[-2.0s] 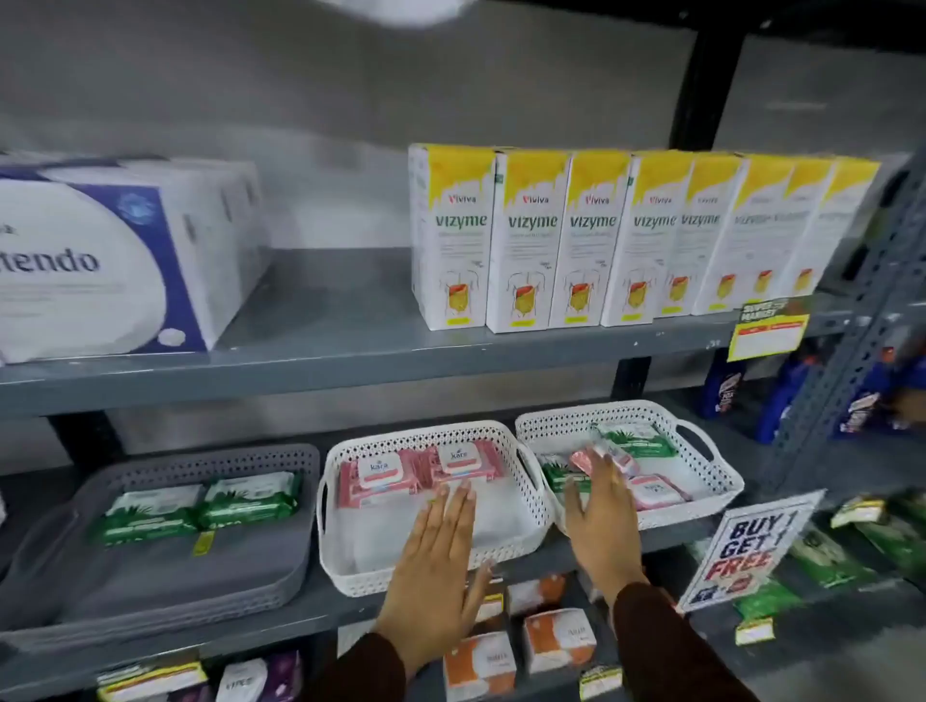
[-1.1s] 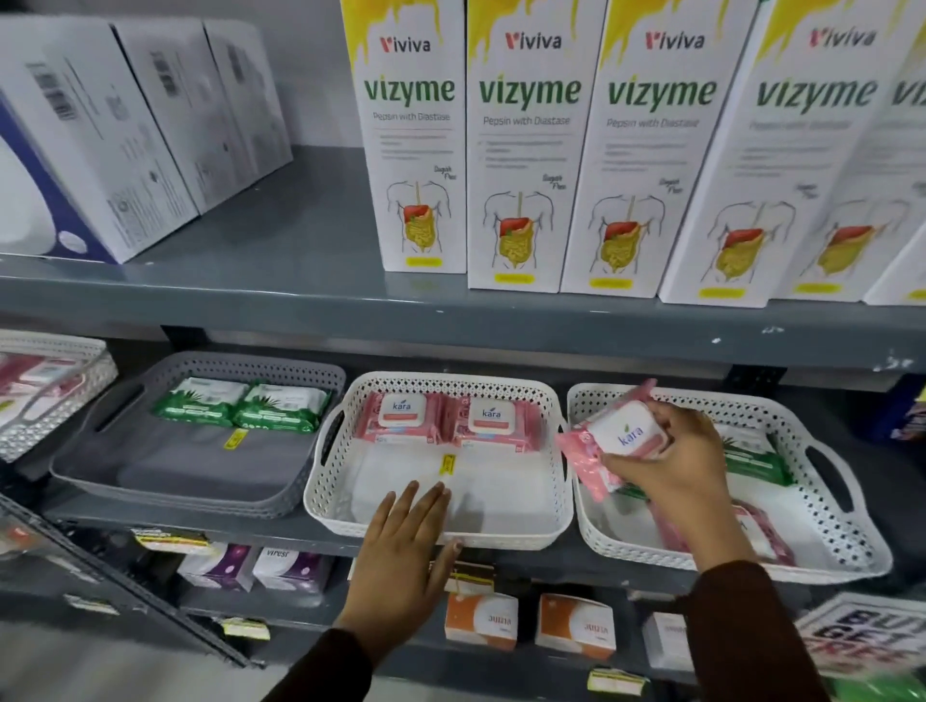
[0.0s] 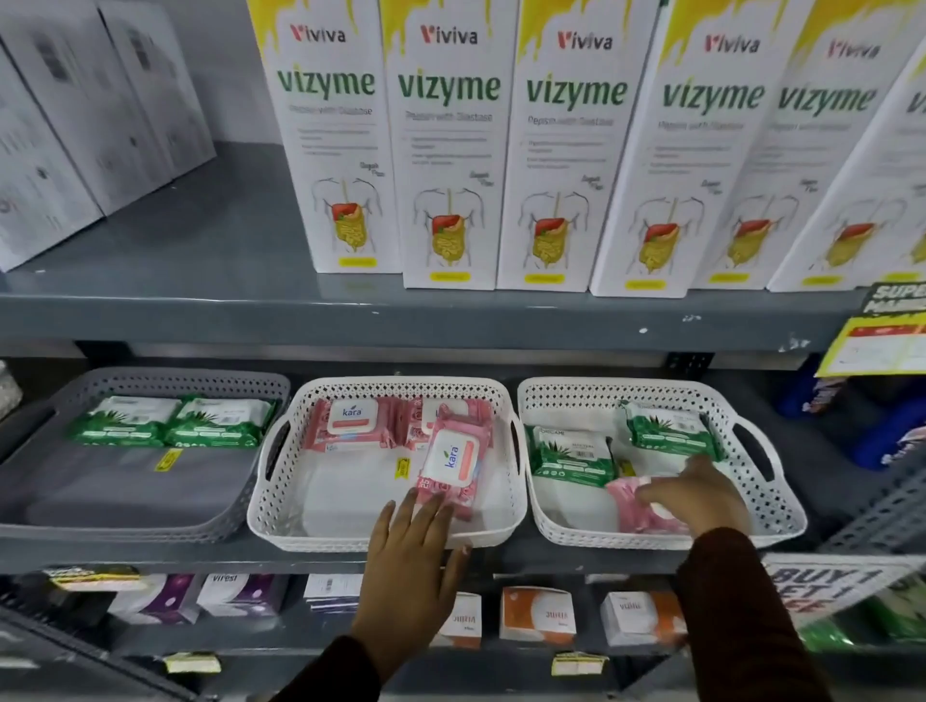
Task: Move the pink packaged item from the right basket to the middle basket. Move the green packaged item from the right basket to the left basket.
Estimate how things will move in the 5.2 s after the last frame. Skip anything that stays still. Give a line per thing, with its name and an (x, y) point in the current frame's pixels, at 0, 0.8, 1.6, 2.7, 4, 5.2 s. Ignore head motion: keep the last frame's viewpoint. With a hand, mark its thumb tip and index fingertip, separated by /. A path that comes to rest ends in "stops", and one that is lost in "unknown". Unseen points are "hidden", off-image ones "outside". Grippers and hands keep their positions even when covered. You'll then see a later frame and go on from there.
pink Kara wipes pack: (654, 505) (337, 470) stops
green wipes pack: (573, 454) (573, 454) (566, 461) (185, 443) (197, 459) (197, 459)
green wipes pack: (670, 430) (670, 430) (670, 430) hidden (664, 432) (567, 390)
left hand: (463, 542)/(452, 512) (324, 546)/(321, 502) (522, 547)/(510, 499) (106, 528)/(104, 492) (423, 531)/(406, 481) (377, 548)/(361, 487)
right hand: (639, 510)/(684, 486) (334, 488)/(341, 427) (567, 479)/(578, 446) (172, 466)/(202, 441) (601, 469)/(629, 439) (537, 416)/(592, 393)

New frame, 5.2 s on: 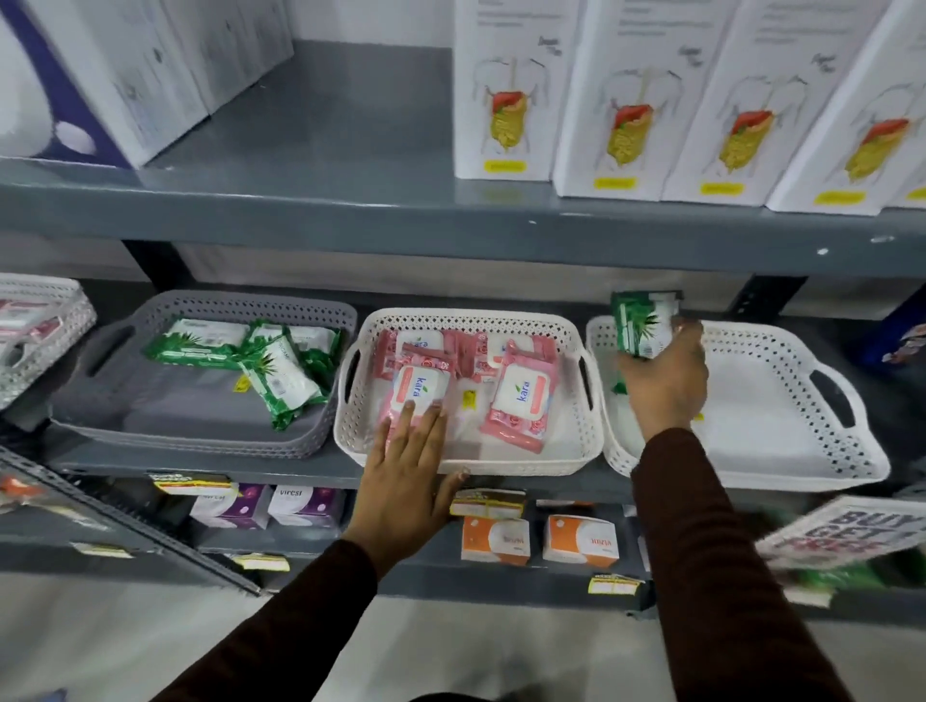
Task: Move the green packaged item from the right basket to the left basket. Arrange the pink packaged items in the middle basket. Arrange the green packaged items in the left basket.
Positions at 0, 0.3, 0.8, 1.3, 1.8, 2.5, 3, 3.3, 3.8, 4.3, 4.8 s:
pink Kara wipes pack: (521, 400) (521, 400) (521, 400) (521, 400) (516, 396) (500, 420) (502, 415) (498, 400) stops
pink Kara wipes pack: (420, 391) (420, 391) (420, 391) (420, 391) (419, 398) (419, 416) (416, 405) (419, 397) stops
green wipes pack: (281, 376) (281, 376) (281, 376) (281, 376) (281, 376) (281, 376) (281, 376) (281, 376) (281, 376) (260, 376) (242, 391)
green wipes pack: (645, 327) (364, 318) (171, 356) (190, 370) (190, 370) (190, 370) (190, 370) (190, 370) (190, 370) (192, 384) (156, 391)
left hand: (460, 469)/(440, 412) (279, 441)/(246, 395) (172, 447)/(150, 402) (305, 427)/(290, 396) (381, 409)/(416, 338) (389, 423)/(424, 379) (421, 420)/(406, 398) (424, 412)/(410, 387) (346, 382)/(361, 360) (181, 384)/(212, 350) (172, 389)/(168, 342)
right hand: (614, 352)/(673, 331) (353, 365)/(380, 314) (160, 378)/(190, 368) (374, 365)/(370, 350) (540, 392)/(519, 354) (500, 442)/(508, 411) (480, 406)/(525, 419) (470, 388)/(506, 396) (479, 375)/(504, 394) (233, 390)/(274, 363) (266, 411)/(219, 378)

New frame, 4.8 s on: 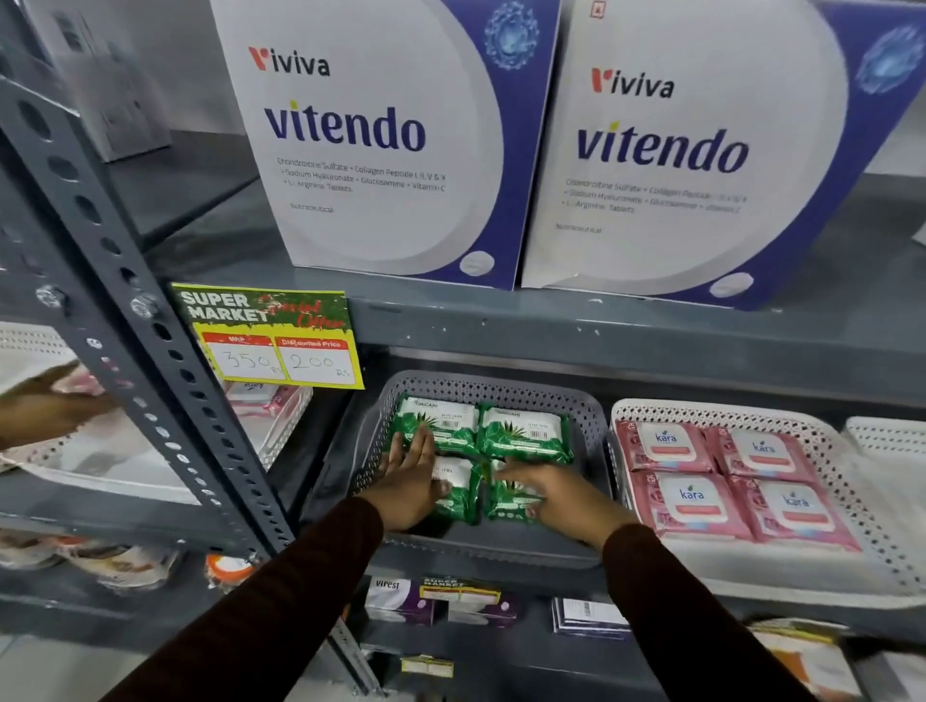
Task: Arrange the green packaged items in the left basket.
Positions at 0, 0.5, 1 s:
green wipes pack: (518, 489) (513, 478) (537, 485)
left hand: (444, 483)/(428, 430) (446, 463)/(430, 418) (682, 567)/(678, 507)
right hand: (542, 512)/(491, 473) (523, 499)/(484, 457) (755, 528)/(747, 483)

